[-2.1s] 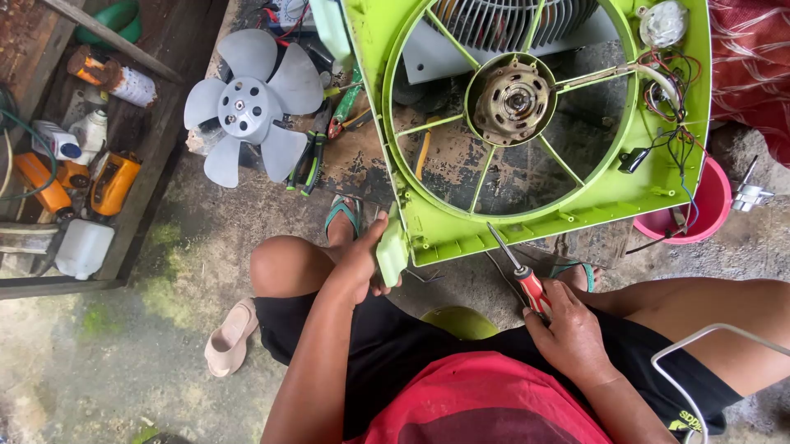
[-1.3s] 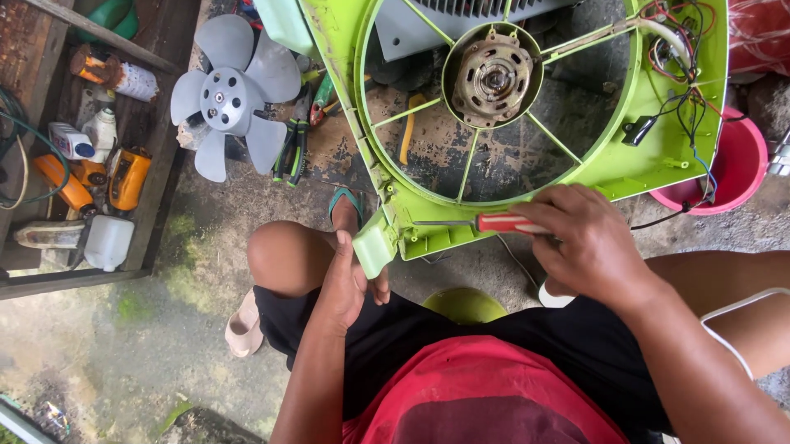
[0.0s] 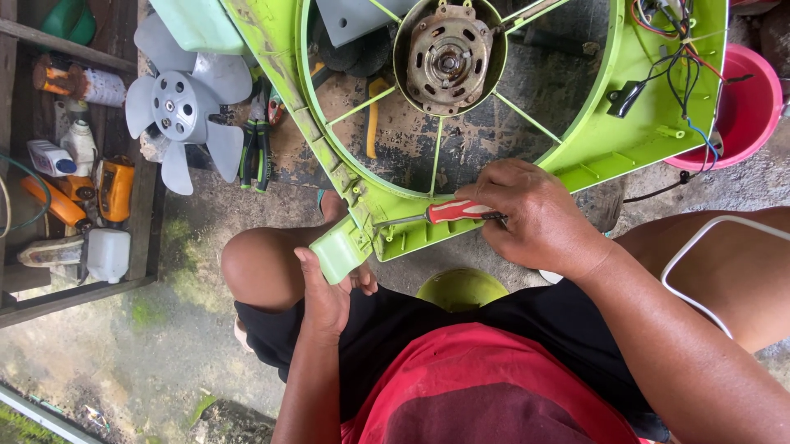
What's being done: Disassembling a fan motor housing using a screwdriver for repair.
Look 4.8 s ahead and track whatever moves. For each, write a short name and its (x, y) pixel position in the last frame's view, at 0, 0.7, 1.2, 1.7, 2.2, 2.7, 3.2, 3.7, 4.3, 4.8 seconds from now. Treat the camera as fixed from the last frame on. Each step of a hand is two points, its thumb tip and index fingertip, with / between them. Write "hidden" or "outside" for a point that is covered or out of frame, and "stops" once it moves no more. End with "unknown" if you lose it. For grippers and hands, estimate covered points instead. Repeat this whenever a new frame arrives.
green fan housing with motor: (454, 67) (453, 65) (456, 64) (453, 67) (453, 66) (448, 68) (450, 69) (418, 86) (383, 110) (368, 114)
left hand: (289, 253)/(364, 263) (298, 259)/(366, 263) (300, 256)/(367, 259) (303, 258)/(368, 261) (309, 255)/(362, 259) (294, 248)/(361, 253) (311, 249)/(361, 224) (338, 264)/(356, 232) (343, 263)/(349, 222) (334, 264)/(335, 234)

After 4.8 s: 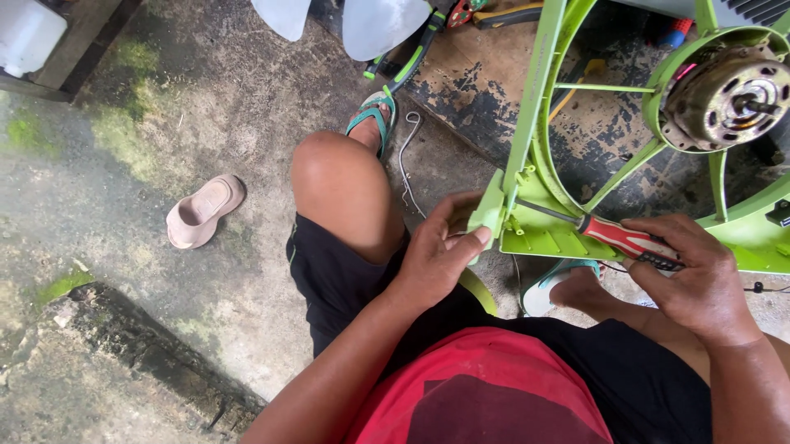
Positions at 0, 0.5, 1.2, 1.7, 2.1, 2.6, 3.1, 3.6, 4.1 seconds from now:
green fan housing with motor: (689, 111) (741, 108) (686, 112) (653, 116) (653, 116) (670, 113) (720, 106) (732, 102) (756, 100)
screwdriver with flag-patterned handle: (595, 229) (617, 229) (647, 227) (655, 222) (662, 222) (658, 223) (653, 229) (637, 232) (624, 235)
pale green plastic fan foot: (488, 212) (502, 223) (534, 220) (531, 215) (536, 215) (529, 216) (542, 221) (511, 225) (512, 224)
left hand: (486, 234)/(487, 199) (501, 222)/(498, 188) (545, 215)/(522, 190) (543, 208)/(513, 189) (549, 210)/(518, 187) (530, 208)/(524, 184) (550, 213)/(534, 188) (522, 220)/(507, 190) (525, 246)/(506, 196)
right hand: (639, 261)/(623, 226) (666, 263)/(656, 222) (682, 258)/(671, 222) (689, 254)/(678, 219) (691, 252)/(682, 220) (692, 253)/(682, 222) (685, 260)/(679, 225) (670, 261)/(666, 231) (663, 264)/(658, 232)

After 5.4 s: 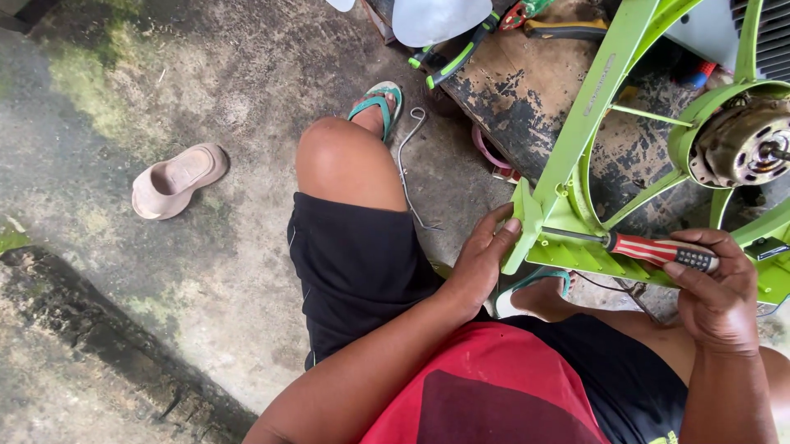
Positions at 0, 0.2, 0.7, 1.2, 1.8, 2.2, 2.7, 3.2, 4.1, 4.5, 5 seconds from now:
green fan housing with motor: (697, 142) (707, 146) (753, 151) (767, 148) (739, 139) (721, 132) (728, 135) (761, 144) (753, 137) (776, 142) (778, 142)
screwdriver with flag-patterned handle: (627, 245) (626, 246) (624, 249) (626, 249) (641, 254) (656, 259) (658, 258) (647, 255) (638, 252) (635, 252) (631, 251)
pale green plastic fan foot: (522, 224) (524, 227) (527, 233) (518, 230) (504, 226) (500, 227) (517, 210) (536, 215) (511, 224) (529, 234) (531, 225)
left hand: (513, 221)/(515, 204) (509, 220)/(515, 210) (512, 241)/(521, 224) (498, 242)/(519, 231) (484, 234)/(499, 211) (488, 232)/(496, 206) (509, 205)/(519, 217) (511, 203)/(523, 250) (498, 215)/(502, 210) (522, 240)/(524, 231) (518, 259)/(528, 219)
right hand: (669, 266)/(680, 239) (668, 267)/(681, 242) (665, 270)/(681, 244) (661, 270)/(683, 245) (665, 277)/(685, 248) (676, 281)/(695, 252) (678, 279)/(695, 251) (678, 277)/(694, 247) (670, 272)/(686, 250) (667, 273)/(681, 251) (666, 272)/(679, 249)

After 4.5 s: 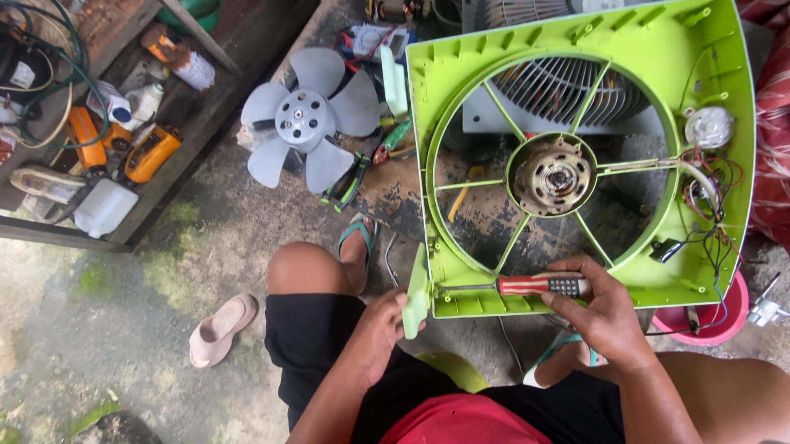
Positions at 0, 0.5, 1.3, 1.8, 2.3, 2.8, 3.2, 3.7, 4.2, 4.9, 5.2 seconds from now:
green fan housing with motor: (558, 173) (556, 173) (550, 173) (541, 171) (535, 168) (555, 169) (558, 174) (553, 179) (549, 178) (553, 177) (555, 175)
left hand: (405, 299)/(420, 293) (408, 315)/(423, 282) (401, 304)/(417, 315) (407, 300)/(417, 296) (408, 301)/(420, 297) (401, 299)/(423, 294) (390, 298)/(418, 286) (387, 298)/(404, 280) (394, 294)/(416, 290) (424, 333)/(417, 262) (423, 329)/(419, 258)

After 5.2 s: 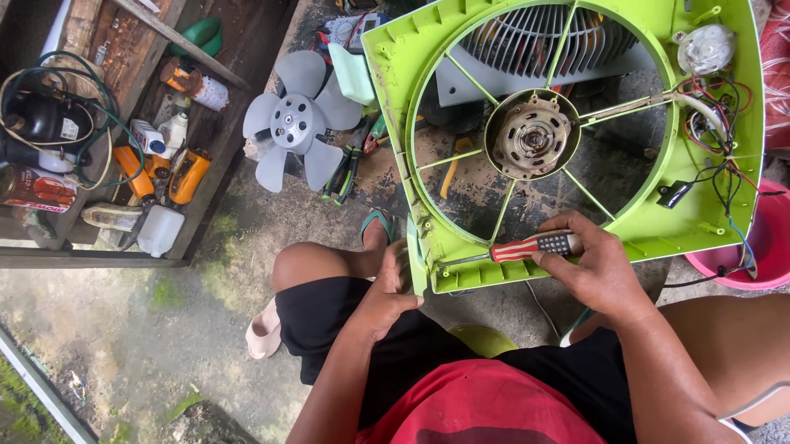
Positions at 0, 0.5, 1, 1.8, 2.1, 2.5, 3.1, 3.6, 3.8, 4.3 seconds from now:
green fan housing with motor: (536, 133) (533, 131) (533, 132) (536, 135) (536, 135) (535, 136) (536, 135) (535, 136) (530, 135) (515, 131)
screwdriver with flag-patterned handle: (509, 250) (505, 251) (505, 249) (510, 250) (512, 250) (514, 250) (511, 250) (508, 252) (509, 254) (543, 221)
left hand: (424, 305)/(412, 237) (424, 300)/(413, 234) (414, 272)/(413, 236) (429, 262)/(411, 235) (434, 281)/(410, 226) (432, 290)/(410, 231) (434, 289)/(409, 233) (448, 293)/(408, 235) (447, 295)/(404, 233) (391, 263)/(396, 212)
right hand: (539, 256)/(540, 230) (539, 253)/(541, 228) (534, 254)/(540, 233) (536, 256)/(542, 234) (541, 260)/(543, 232) (543, 260)/(544, 234) (543, 259)/(542, 232) (540, 258)/(542, 230) (539, 260)/(542, 231) (581, 238)/(593, 212)

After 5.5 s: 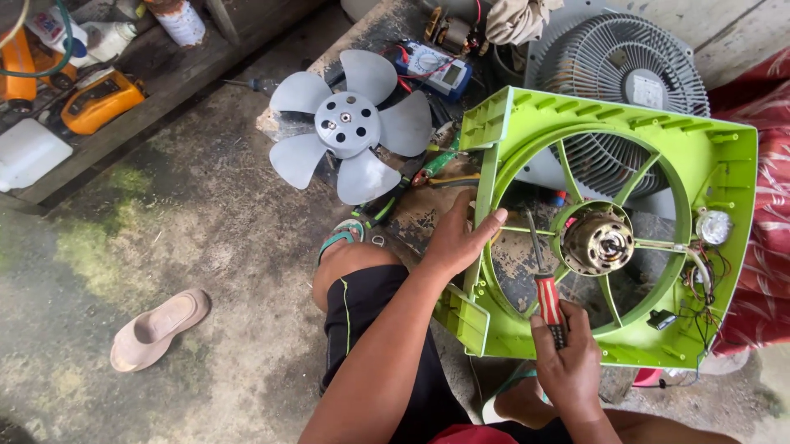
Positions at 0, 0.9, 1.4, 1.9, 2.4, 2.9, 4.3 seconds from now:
screwdriver with flag-patterned handle: (546, 286) (543, 291) (538, 294) (537, 294) stops
left hand: (500, 213)/(492, 203) (500, 214)/(491, 196) (500, 210)/(496, 192) (499, 214)/(484, 190) (492, 212)/(467, 196) (491, 208)/(484, 193) (501, 211)/(502, 204)
right hand: (538, 321)/(553, 310) (536, 323)/(550, 310) (532, 325)/(543, 312) (532, 326)/(545, 309) (527, 329)/(541, 310) stops

